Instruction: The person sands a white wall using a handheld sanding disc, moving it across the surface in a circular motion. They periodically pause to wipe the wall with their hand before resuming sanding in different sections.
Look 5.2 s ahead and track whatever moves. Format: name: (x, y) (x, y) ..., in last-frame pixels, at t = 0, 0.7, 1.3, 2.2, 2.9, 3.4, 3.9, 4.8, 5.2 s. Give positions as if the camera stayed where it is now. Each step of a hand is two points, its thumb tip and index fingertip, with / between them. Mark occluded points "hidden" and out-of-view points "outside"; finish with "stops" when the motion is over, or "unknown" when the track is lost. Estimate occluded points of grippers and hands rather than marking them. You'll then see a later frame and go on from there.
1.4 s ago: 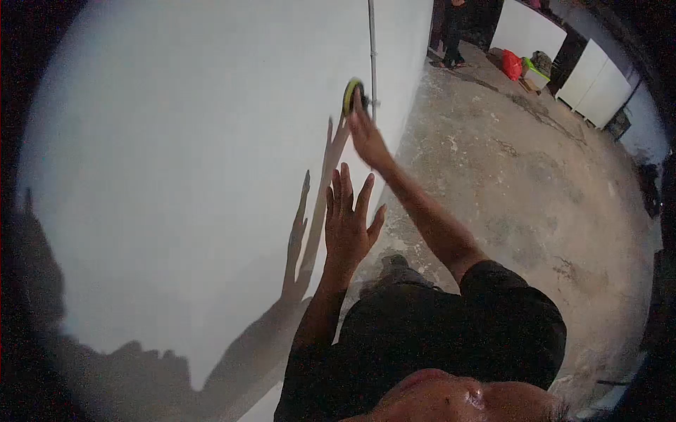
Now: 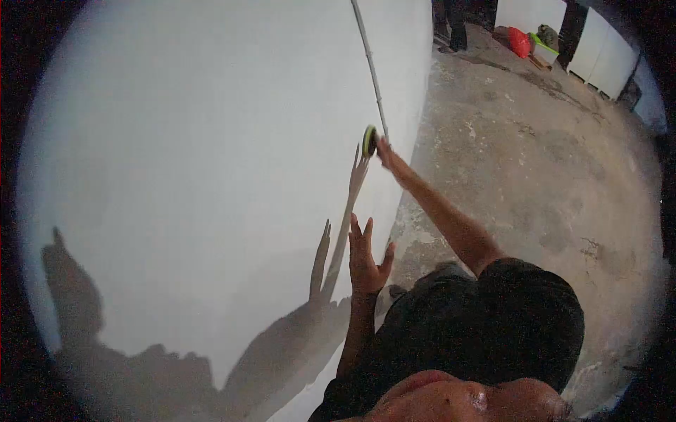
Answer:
yellow and black sanding disc: (370, 141) (457, 212) (498, 193) outside outside (477, 178) (450, 248) (409, 209) (431, 184)
left hand: (394, 245)/(368, 219) (431, 221)/(426, 219) (518, 216)/(511, 203) outside (458, 20)/(445, 12) (470, 186)/(467, 179) (460, 254)/(458, 256) (418, 205)/(427, 197) (439, 203)/(436, 189)
right hand: (385, 140)/(377, 138) (503, 190)/(464, 206) (545, 188)/(515, 196) unknown

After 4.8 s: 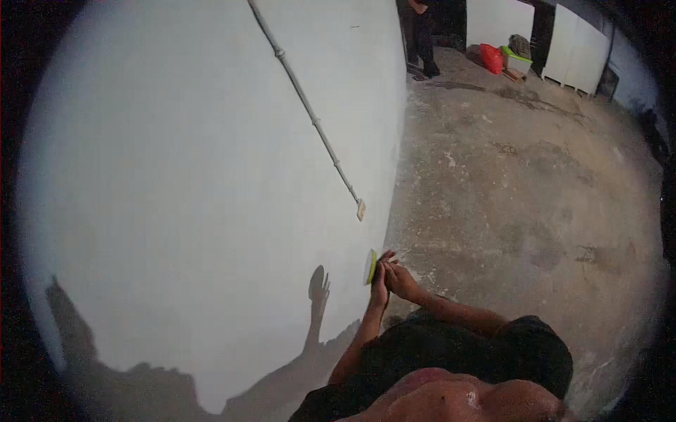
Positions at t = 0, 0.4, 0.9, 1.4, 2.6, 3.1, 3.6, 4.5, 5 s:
yellow and black sanding disc: (373, 267) (391, 242) (389, 171) (366, 146) (353, 14) (390, 124) (411, 221) (443, 131) (482, 121)
left hand: (378, 265)/(390, 254) (399, 261)/(398, 245) (384, 206)/(375, 192) (396, 135)/(373, 119) (392, 116)/(377, 113) (418, 131)/(409, 127) (519, 215)/(528, 169) (446, 170)/(437, 172) (452, 116)/(449, 112)
right hand: (385, 275)/(380, 269) (402, 244)/(397, 255) (405, 170)/(399, 176) (380, 143)/(377, 153) (359, 10)/(364, 12) (491, 9)/(490, 7) (411, 223)/(411, 220) (460, 140)/(457, 137) (487, 117)/(488, 121)

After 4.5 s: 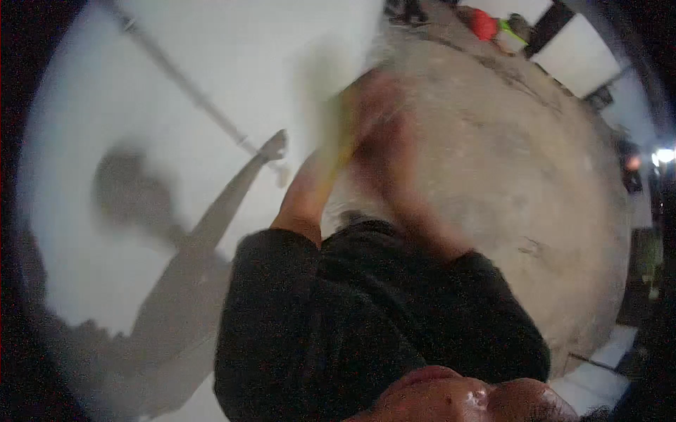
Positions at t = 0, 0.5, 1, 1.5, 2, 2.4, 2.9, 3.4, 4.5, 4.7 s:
yellow and black sanding disc: (332, 118) (437, 90) (338, 130) (268, 47) (400, 68) (299, 63) (229, 53) (210, 33) outside (221, 24)
left hand: (369, 140)/(359, 140) (390, 78)/(389, 72) (268, 82)/(264, 82) (257, 81)/(244, 78) (314, 169)/(317, 168) (256, 106)/(256, 77) (243, 142)/(226, 92) (274, 125)/(270, 112) (271, 112)/(266, 103) (269, 116)/(266, 106)
right hand: (356, 137)/(356, 129) (444, 87)/(445, 92) (345, 125)/(346, 126) (279, 50)/(278, 46) (413, 60)/(408, 62) (310, 62)/(309, 59) (243, 68)/(245, 47) (217, 43)/(223, 21) (229, 5)/outside (231, 32)/(241, 21)

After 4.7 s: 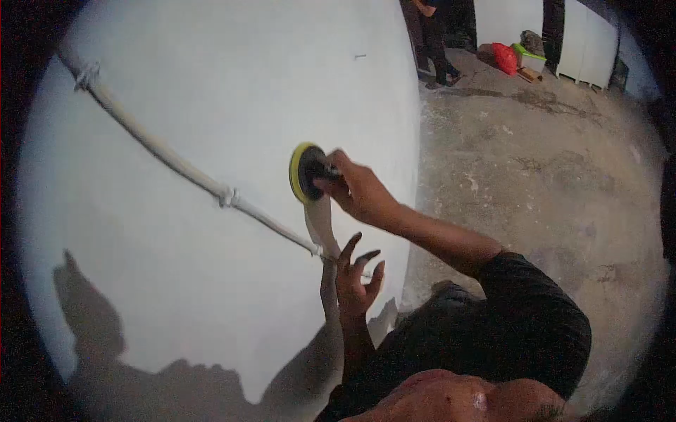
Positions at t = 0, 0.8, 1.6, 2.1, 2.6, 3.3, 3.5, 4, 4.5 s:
yellow and black sanding disc: (307, 173) (337, 71) (345, 66) (344, 53) (332, 60) (320, 87) (319, 91) (298, 140) (290, 180)
left hand: (380, 263)/(374, 253) (356, 274)/(332, 262) (353, 275)/(322, 269) (350, 279)/(319, 271) (345, 280)/(318, 270) (374, 290)/(345, 278) (389, 280)/(356, 263) (487, 173)/(529, 138) (424, 218)/(397, 186)
right hand: (322, 183)/(329, 167) (344, 71)/(351, 67) (349, 68)/(354, 65) (347, 52)/(352, 50) (338, 61)/(344, 55) (327, 92)/(333, 79) (324, 96)/(330, 84) (309, 156)/(313, 138) (303, 200)/(303, 173)

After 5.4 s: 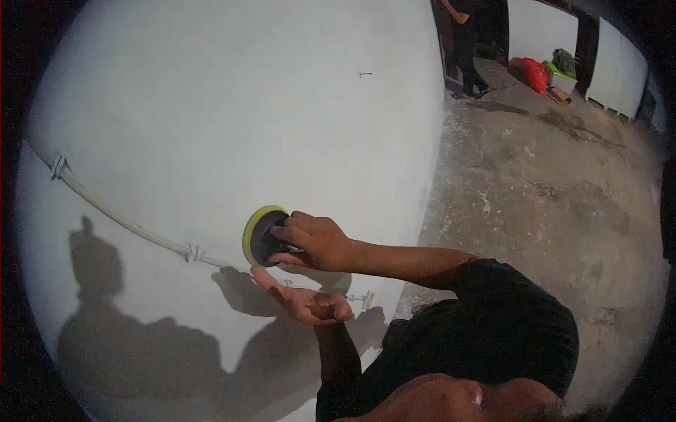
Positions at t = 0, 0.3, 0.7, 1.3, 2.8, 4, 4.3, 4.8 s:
yellow and black sanding disc: (266, 236) (325, 132) (346, 105) (357, 97) (317, 193) (292, 248) (294, 244) (312, 225)
left hand: (333, 317)/(279, 290) (329, 316)/(280, 296) (328, 306)/(284, 291) (369, 254)/(346, 231) (373, 311)/(355, 285) (365, 325)/(341, 301) (364, 326)/(339, 302) (354, 326)/(330, 301)
right hand: (278, 264)/(274, 232) (328, 138)/(338, 129) (349, 109)/(358, 102) (361, 100)/(370, 93) (321, 199)/(335, 190) (293, 254)/(311, 240) (296, 251)/(315, 238) (312, 233)/(327, 215)

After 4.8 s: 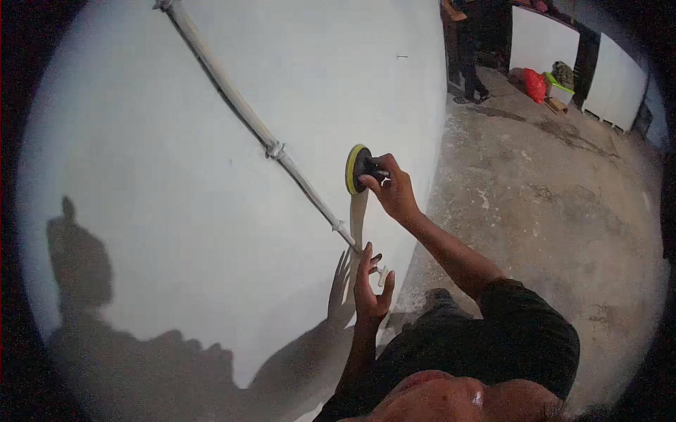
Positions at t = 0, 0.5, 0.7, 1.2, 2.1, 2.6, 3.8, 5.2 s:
yellow and black sanding disc: (359, 169) (400, 86) (390, 113) (381, 125) (386, 82) (380, 73) (376, 89) (385, 87)
left hand: (392, 273)/(369, 247) (379, 246)/(357, 234) (378, 243)/(358, 236) (398, 196)/(382, 179) (395, 67)/(392, 34) (400, 47)/(402, 20) (402, 94)/(396, 59) (389, 148)/(377, 122)
right hand: (360, 175)/(373, 162) (402, 87)/(408, 89) (393, 115)/(399, 112) (381, 131)/(389, 122) (387, 86)/(394, 81) (384, 86)/(384, 69) (385, 94)/(385, 86) (391, 93)/(389, 91)

